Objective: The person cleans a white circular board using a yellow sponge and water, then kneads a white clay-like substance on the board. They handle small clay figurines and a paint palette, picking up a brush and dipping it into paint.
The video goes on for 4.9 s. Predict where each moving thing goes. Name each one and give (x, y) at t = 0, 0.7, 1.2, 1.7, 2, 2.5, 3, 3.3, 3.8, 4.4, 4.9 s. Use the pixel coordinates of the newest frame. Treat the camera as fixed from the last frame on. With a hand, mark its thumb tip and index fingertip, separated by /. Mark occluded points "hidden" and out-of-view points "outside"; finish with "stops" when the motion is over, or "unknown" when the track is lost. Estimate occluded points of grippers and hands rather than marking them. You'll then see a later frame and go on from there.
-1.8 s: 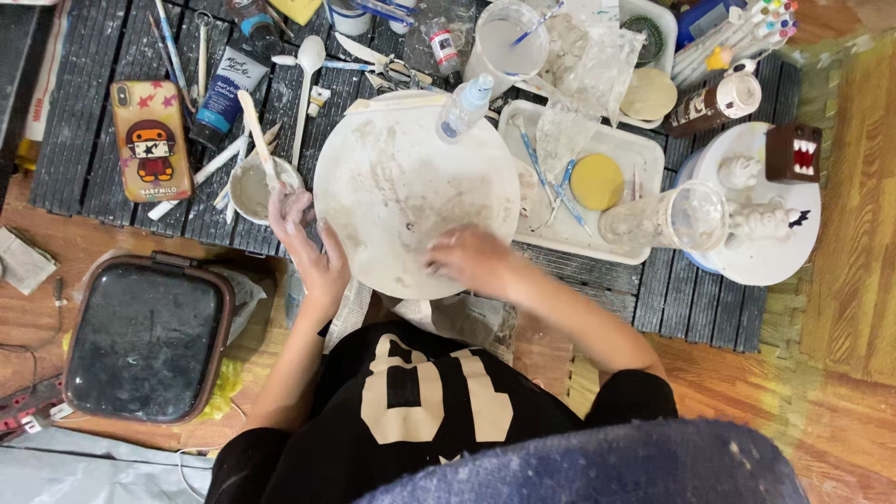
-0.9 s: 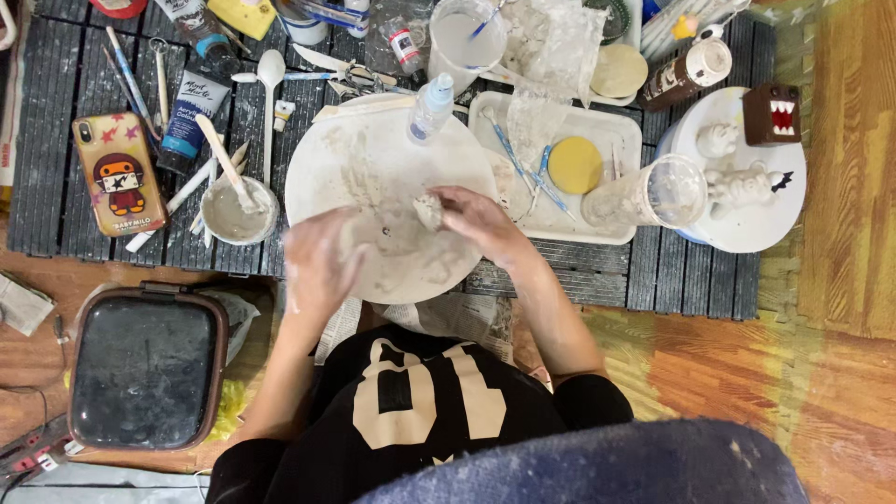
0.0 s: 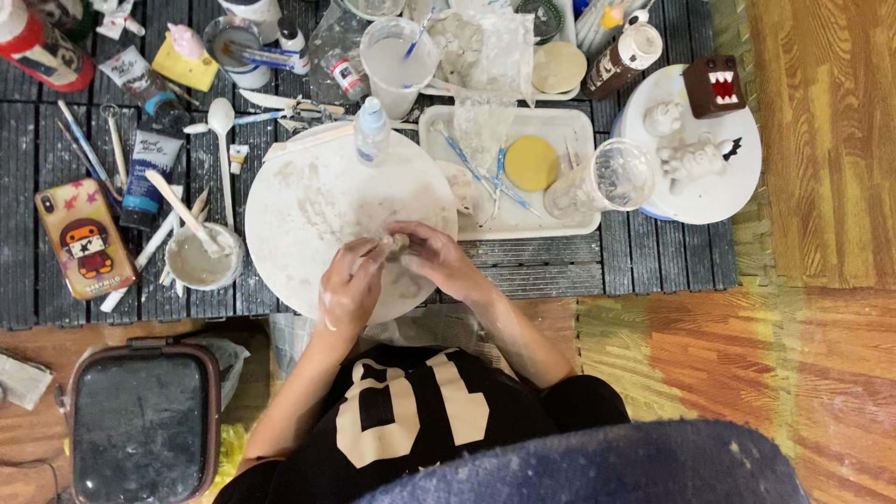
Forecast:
small lump of white clay: (396, 244) (446, 247) hidden hidden hidden hidden (373, 235) (401, 242) hidden hidden hidden
left hand: (378, 257)/(383, 244) (430, 295)/(437, 272) (342, 263)/(336, 239) (340, 263)/(330, 244) (338, 263)/(328, 243) (329, 259)/(320, 237) (326, 253)/(311, 231) (322, 251)/(307, 231) (328, 248)/(314, 232) stops
right hand: (403, 262)/(390, 234) (431, 238)/(425, 209) (391, 253)/(416, 268) (424, 250)/(437, 248) (431, 243)/(426, 211) (394, 238)/(407, 242) (371, 254)/(385, 246) (386, 239)/(394, 233) (374, 272)/(383, 256) (400, 233)/(401, 212) (402, 228)/(400, 196)

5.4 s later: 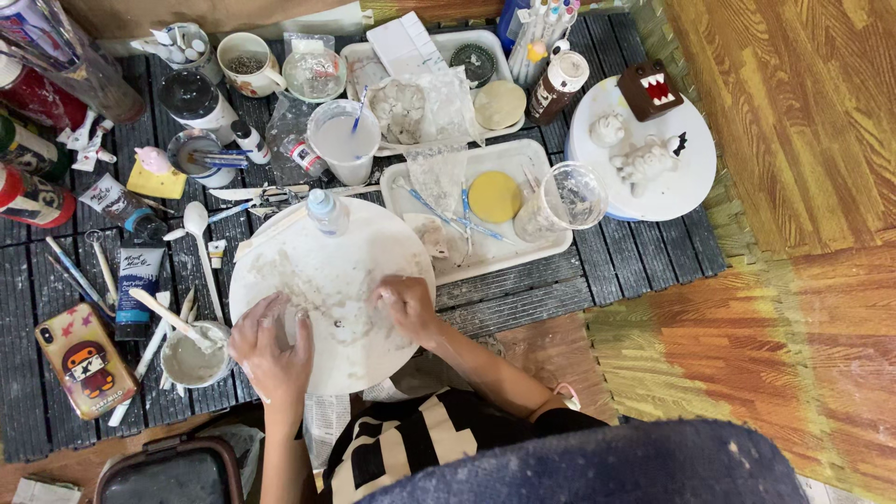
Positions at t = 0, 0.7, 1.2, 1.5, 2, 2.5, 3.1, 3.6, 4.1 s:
small lump of white clay: hidden (393, 283) (370, 276) (374, 279) (363, 286) (397, 255) (414, 104) (409, 111) hidden
right hand: (385, 285)/(379, 303) (382, 279)/(382, 284) (373, 288)/(373, 257) (373, 288)/(365, 265) (365, 296)/(357, 272) (389, 257)/(387, 238) (409, 114)/(414, 94) (413, 118)/(410, 98) (430, 111)/(427, 91)

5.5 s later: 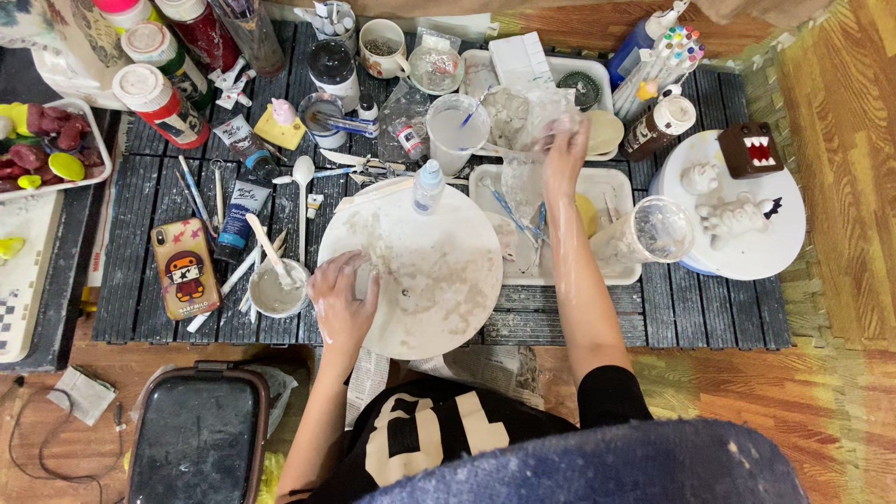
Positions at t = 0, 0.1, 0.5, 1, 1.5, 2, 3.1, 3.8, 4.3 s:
round yellow sponge: (587, 214) (587, 214) (587, 214) (587, 214) (587, 214) (587, 214) (547, 213) (325, 275) (276, 281)
small clear blue spray bottle: (427, 188) (427, 188) (427, 188) (427, 188) (427, 188) (427, 188) (427, 188) (427, 188) (472, 224)
left hand: (374, 274)/(365, 258) (376, 275)/(366, 259) (376, 275)/(365, 259) (376, 275)/(366, 256) (408, 291)/(385, 249) (386, 301)/(378, 278) (357, 305)/(341, 282) (320, 302)/(307, 287) (269, 307)/(260, 290)
right hand: (564, 117)/(566, 106) (579, 120)/(590, 108) (548, 124)/(567, 102) (565, 140)/(572, 121) (460, 279)/(461, 238) (537, 256)/(542, 229) (558, 224)/(578, 198) (419, 214)/(443, 156) (463, 246)/(486, 195)

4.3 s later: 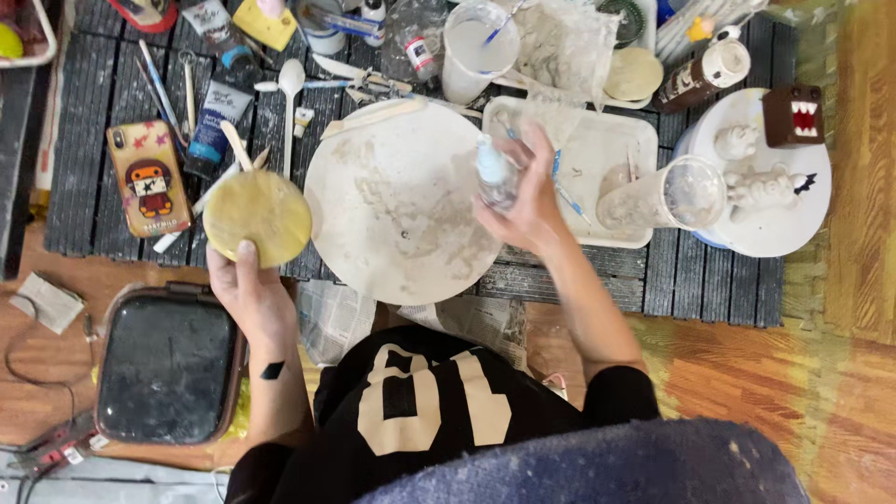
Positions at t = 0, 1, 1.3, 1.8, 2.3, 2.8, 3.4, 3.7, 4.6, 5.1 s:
round yellow sponge: (258, 218) (243, 221) (234, 220) (233, 219) (227, 224) (234, 223) (248, 224) (245, 234) (289, 228) (323, 223)
small clear blue spray bottle: (494, 172) (481, 212) (471, 229) (422, 229) (421, 173) (480, 158) (462, 179) (382, 187) (441, 163) (628, 131)
left hand: (247, 243)/(236, 221) (229, 246)/(213, 220) (219, 247)/(205, 222) (222, 247)/(205, 223) (218, 251)/(200, 226) (224, 247)/(207, 223) (236, 248)/(221, 225) (247, 265)/(218, 247) (284, 253)/(264, 236) (308, 247)/(290, 222)
right hand: (477, 195)/(515, 138) (487, 220)/(436, 206) (484, 236)/(438, 231) (442, 223)/(387, 244) (431, 175)/(388, 161) (488, 167)/(459, 136) (467, 188)/(436, 159) (398, 185)/(344, 176) (449, 173)/(424, 147) (599, 147)/(642, 112)

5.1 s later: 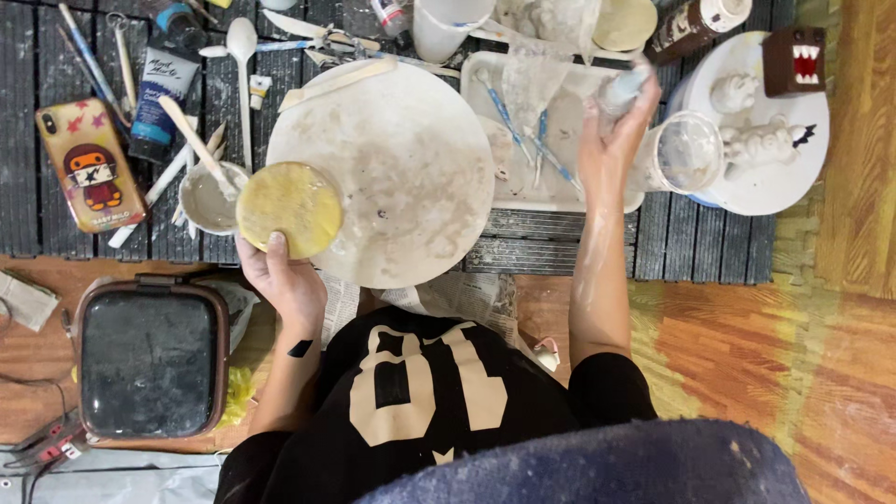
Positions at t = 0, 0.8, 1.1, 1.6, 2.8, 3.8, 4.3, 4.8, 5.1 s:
round yellow sponge: (288, 210) (315, 210) (351, 202) (357, 214) (121, 246) (359, 178) (409, 196) (503, 156) (448, 126)
small clear blue spray bottle: (622, 91) (599, 102) stops
left hand: (276, 234)/(253, 208) (299, 231)/(282, 207) (336, 224)/(325, 200) (338, 228)/(333, 195) (105, 280)/(75, 255) (211, 207)/(195, 185) (362, 232)/(343, 200) (388, 232)/(372, 206) (346, 224)/(333, 207)
right hand: (590, 109)/(637, 69) (571, 103)/(626, 89) (395, 213)/(389, 177) (394, 206)/(390, 197) (227, 187)/(227, 178) (390, 177)/(386, 151) (448, 193)/(438, 174) (501, 171)/(515, 141) (474, 143)/(450, 110)

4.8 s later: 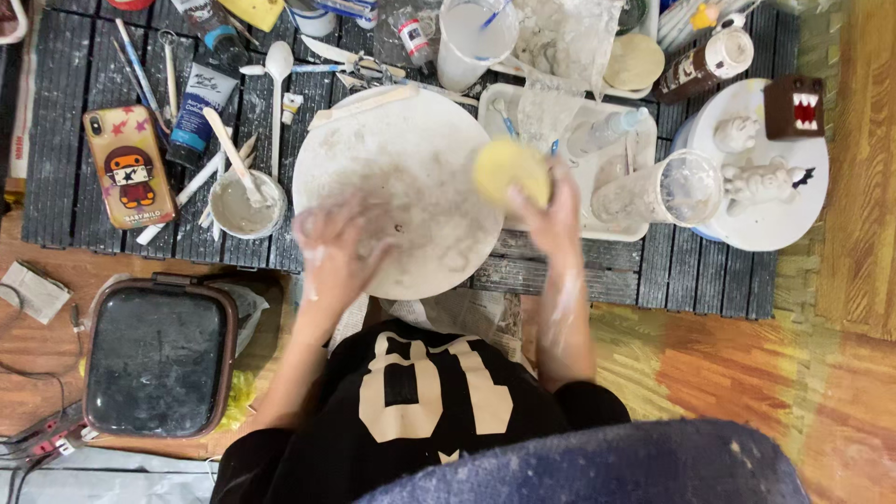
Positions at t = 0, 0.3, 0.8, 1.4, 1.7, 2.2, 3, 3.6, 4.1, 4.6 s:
round yellow sponge: (510, 174) (459, 145) (434, 231) (395, 245) (441, 151) (423, 283) (474, 269) (444, 264) (378, 215) (478, 196)
left hand: (397, 241)/(383, 216) (357, 231)/(346, 214) (342, 233)/(325, 196) (331, 236)/(324, 205) (333, 233)/(322, 199) (335, 235)/(332, 193) (351, 232)/(307, 183) (358, 237)/(307, 186) (318, 220)/(289, 180) (311, 203)/(312, 181)
right hand: (508, 188)/(522, 160) (482, 161)/(461, 129) (455, 243)/(428, 214) (403, 264)/(378, 233) (472, 172)/(437, 136) (442, 288)/(402, 285) (487, 272)/(465, 257) (454, 277)/(421, 260) (385, 234)/(354, 222) (487, 214)/(467, 192)

